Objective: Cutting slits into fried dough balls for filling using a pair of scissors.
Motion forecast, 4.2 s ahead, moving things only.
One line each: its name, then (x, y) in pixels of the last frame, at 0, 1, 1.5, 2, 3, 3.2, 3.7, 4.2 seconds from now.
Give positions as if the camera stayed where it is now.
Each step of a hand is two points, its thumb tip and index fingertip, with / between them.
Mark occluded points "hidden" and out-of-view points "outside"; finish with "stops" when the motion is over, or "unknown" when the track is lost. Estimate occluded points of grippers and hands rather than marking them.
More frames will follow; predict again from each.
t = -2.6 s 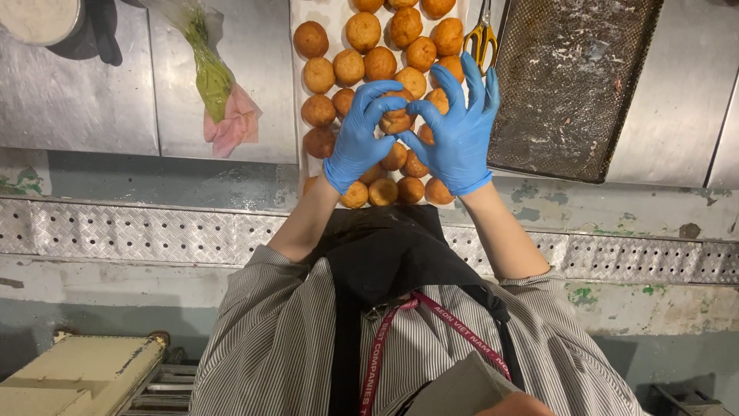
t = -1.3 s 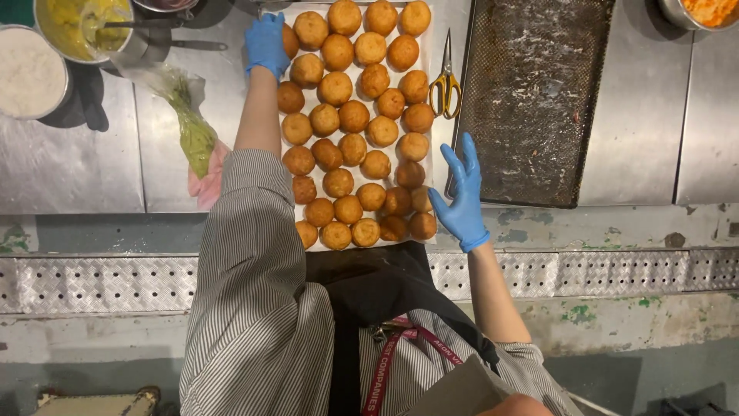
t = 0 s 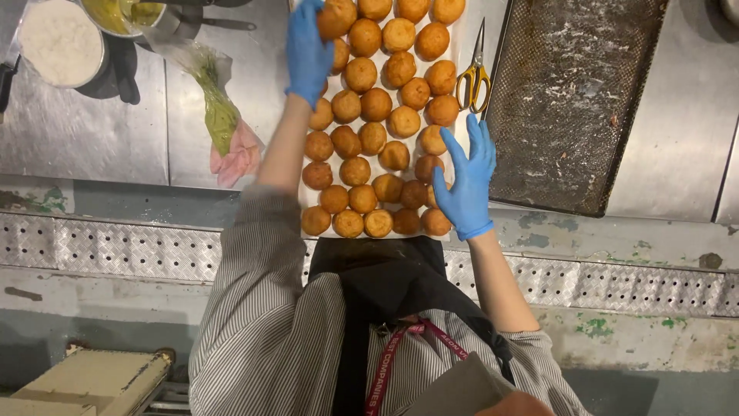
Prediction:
fried dough ball: (336, 17) (408, 120) (411, 151) (348, 12) (356, 12) stops
fried dough ball: (365, 36) (365, 36) (365, 36) (365, 36) (431, 110) (430, 129) (435, 146) (385, 41)
left hand: (336, 46)/(329, 10) (409, 137)/(409, 99) (415, 152)/(415, 129) (340, 15)/outside (431, 132)/(429, 84) (437, 154)/(430, 103) (435, 156)/(440, 131) (381, 57)/(390, 30)
right hand: (434, 170)/(440, 132) (429, 157)/(419, 122) (427, 163)/(418, 146) (463, 181)/(477, 142) (452, 159)/(459, 121) (445, 160)/(452, 128) (460, 167)/(445, 146) (469, 174)/(474, 131)

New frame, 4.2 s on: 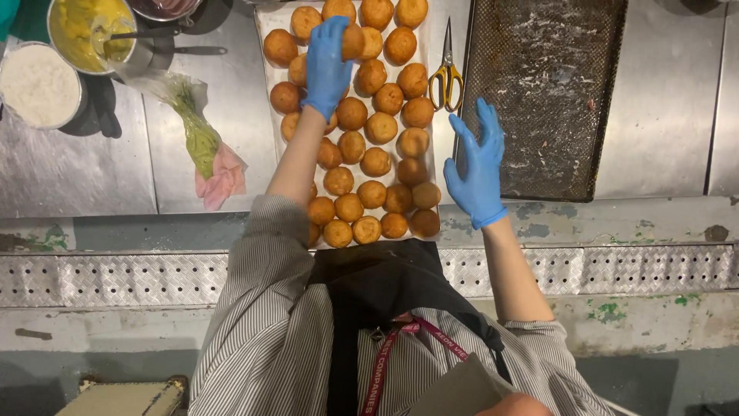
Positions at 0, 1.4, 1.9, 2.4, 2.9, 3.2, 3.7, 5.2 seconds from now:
fried dough ball: (350, 42) (326, 36) stops
fried dough ball: (338, 10) (404, 140) (410, 157) (338, 10) outside stops
fried dough ball: (371, 43) (371, 43) (371, 43) (371, 43) (368, 31) (404, 72) (405, 141) (372, 18)
left hand: (350, 58)/(354, 30) (410, 142)/(400, 122) (407, 152)/(415, 135) (334, 22)/outside (365, 42)/(355, 21) (393, 98)/(375, 58) (404, 152)/(395, 123) (360, 21)/outside
right hand: (449, 161)/(447, 118) (436, 151)/(415, 135) (425, 166)/(418, 151) (459, 163)/(468, 124) (459, 154)/(466, 120) (446, 146)/(448, 111) (421, 142)/(416, 135) (447, 125)/(463, 71)

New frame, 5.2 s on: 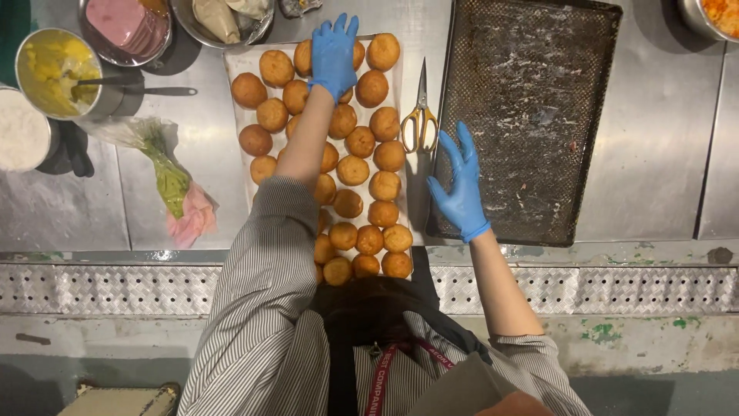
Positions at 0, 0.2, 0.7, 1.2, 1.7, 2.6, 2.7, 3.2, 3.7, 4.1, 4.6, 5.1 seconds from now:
fried dough ball: (352, 54) (364, 50) (383, 156) (395, 167) (358, 52) (355, 43) stops
fried dough ball: (372, 88) (372, 88) (372, 88) (372, 88) (372, 88) (397, 149) (399, 155) (386, 79) (383, 75) stops
fried dough ball: (383, 52) (383, 52) (383, 52) (383, 52) (383, 52) (383, 52) (383, 52) (383, 52) (422, 86) (401, 170) (392, 197) (392, 57)
left hand: (346, 65)/(352, 28) (364, 68)/(368, 37) (391, 174)/(377, 154) (397, 181)/(396, 165) (355, 58)/(358, 41) (399, 167)/(397, 141) (401, 172)/(401, 147) (380, 83)/(385, 70) (420, 99)/(425, 70) (406, 174)/(396, 142) (397, 181)/(395, 168) (386, 60)/(393, 41)
right hand: (429, 180)/(441, 132) (441, 175)/(454, 131) (419, 178)/(402, 160) (413, 194)/(405, 177) (442, 191)/(448, 151) (428, 179)/(409, 152) (421, 189)/(403, 164) (438, 200)/(450, 159) (453, 194)/(466, 157) (424, 187)/(412, 157) (418, 196)/(405, 175) (429, 203)/(435, 161)

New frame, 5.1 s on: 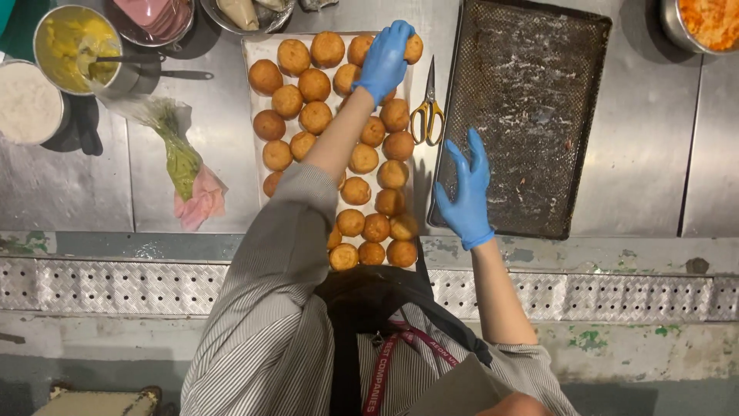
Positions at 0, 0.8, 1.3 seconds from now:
fried dough ball: (410, 49) (350, 75) (350, 75)
pink cloth: (201, 200) (175, 200) (182, 192)
left hand: (399, 57)/(408, 40) (210, 196)/(203, 201) (217, 187)/(214, 194)
right hand: (439, 183)/(449, 140) (346, 176)/(342, 139) (348, 181)/(341, 139)

